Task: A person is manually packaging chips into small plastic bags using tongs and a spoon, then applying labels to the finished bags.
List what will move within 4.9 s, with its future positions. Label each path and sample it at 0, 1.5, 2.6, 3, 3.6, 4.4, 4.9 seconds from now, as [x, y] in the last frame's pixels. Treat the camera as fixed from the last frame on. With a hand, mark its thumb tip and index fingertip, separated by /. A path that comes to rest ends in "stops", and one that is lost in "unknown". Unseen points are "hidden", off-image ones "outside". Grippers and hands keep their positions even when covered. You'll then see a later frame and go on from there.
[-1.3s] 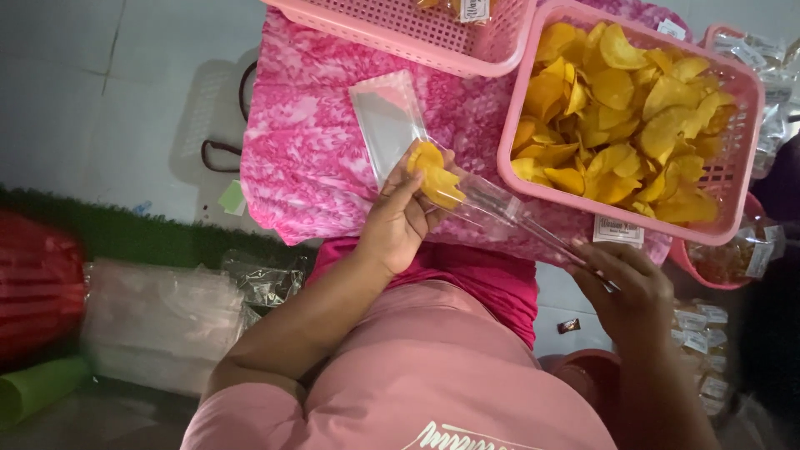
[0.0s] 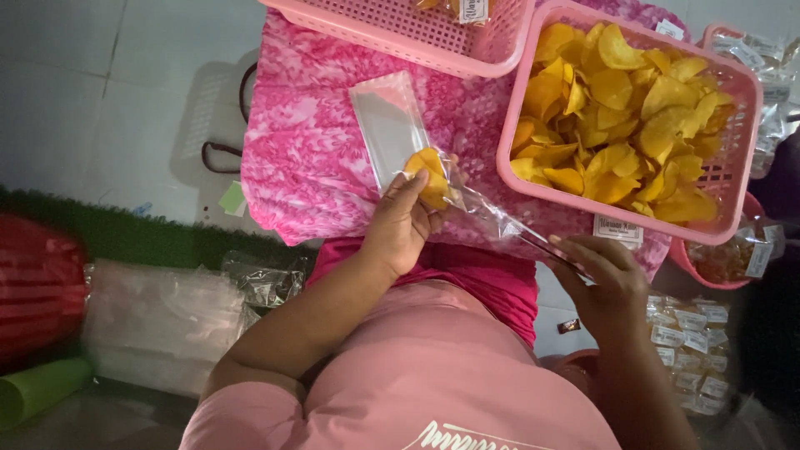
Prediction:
small clear plastic bag of chips: [452, 193] [446, 156] [452, 160] [457, 172] [482, 201] [485, 192] [477, 194]
metal tongs: [531, 238] [624, 161] [691, 176] [640, 231] [594, 232] [572, 218] [602, 231]
oval yellow chip: hidden hidden [637, 95] [557, 176] [496, 206] [478, 192] [471, 192]
left hand: [422, 169]/[422, 177] [409, 178]/[407, 163] [411, 176]/[414, 150] [416, 180]/[415, 150] [439, 198]/[433, 160] [449, 212]/[446, 171] [439, 196]/[445, 179]
right hand: [550, 257]/[555, 237] [634, 209]/[656, 193] [712, 242]/[728, 223] [689, 281]/[685, 264] [660, 271]/[652, 254] [629, 256]/[627, 241] [655, 274]/[661, 246]

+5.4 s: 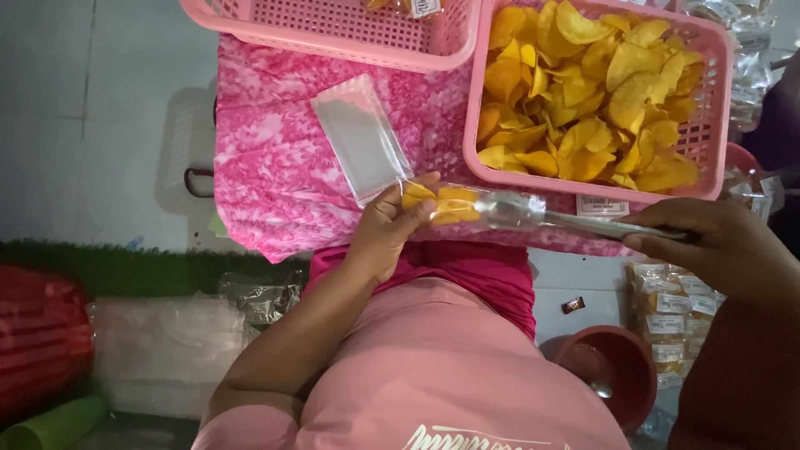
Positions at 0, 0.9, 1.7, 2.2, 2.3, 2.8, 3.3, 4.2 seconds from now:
small clear plastic bag of chips: [468, 205] [461, 200] [436, 175] [426, 170] stops
metal tongs: [581, 224] [594, 210] [684, 167] [662, 103] [658, 98] [703, 127] [691, 162] [673, 111]
oval yellow chip: [458, 201] [447, 199] [429, 175] [419, 171] stops
large round yellow chip: hidden hidden hidden hidden hidden [633, 58] [614, 114] [614, 114]
left hand: [430, 208]/[433, 179] [421, 204]/[425, 194] [400, 193]/[423, 159] [396, 193]/[399, 163] stops
right hand: [640, 248]/[639, 232] [647, 246]/[648, 214] [713, 229]/[747, 208] [694, 148]/[712, 127] [699, 136]/[707, 120] [728, 190]/[755, 166] [716, 218]/[744, 193] [704, 154]/[731, 133]

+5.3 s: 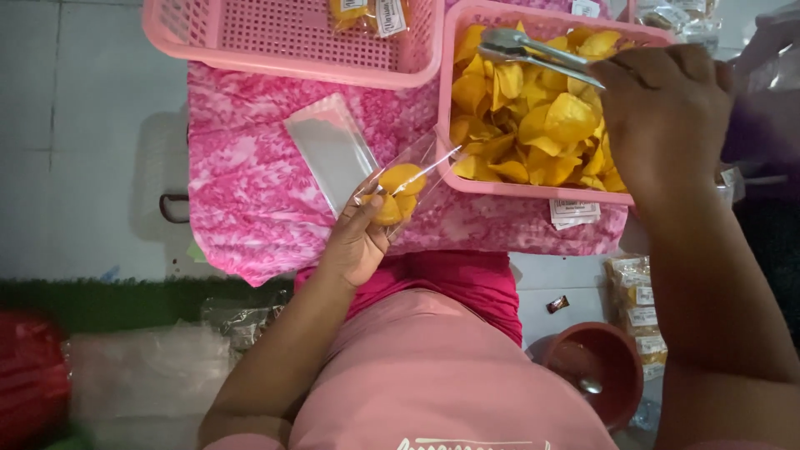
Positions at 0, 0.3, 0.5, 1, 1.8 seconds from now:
metal tongs: [556, 61] [575, 52] [586, 61] [573, 48] [612, 154]
left hand: [376, 202]/[385, 172] [376, 201]/[383, 170] [378, 201]/[385, 172] [377, 200]/[383, 172] [397, 210]/[387, 169]
right hand: [610, 77]/[600, 60] [640, 79]/[630, 61] [654, 91]/[645, 66] [644, 74]/[634, 49] [677, 187]/[662, 171]

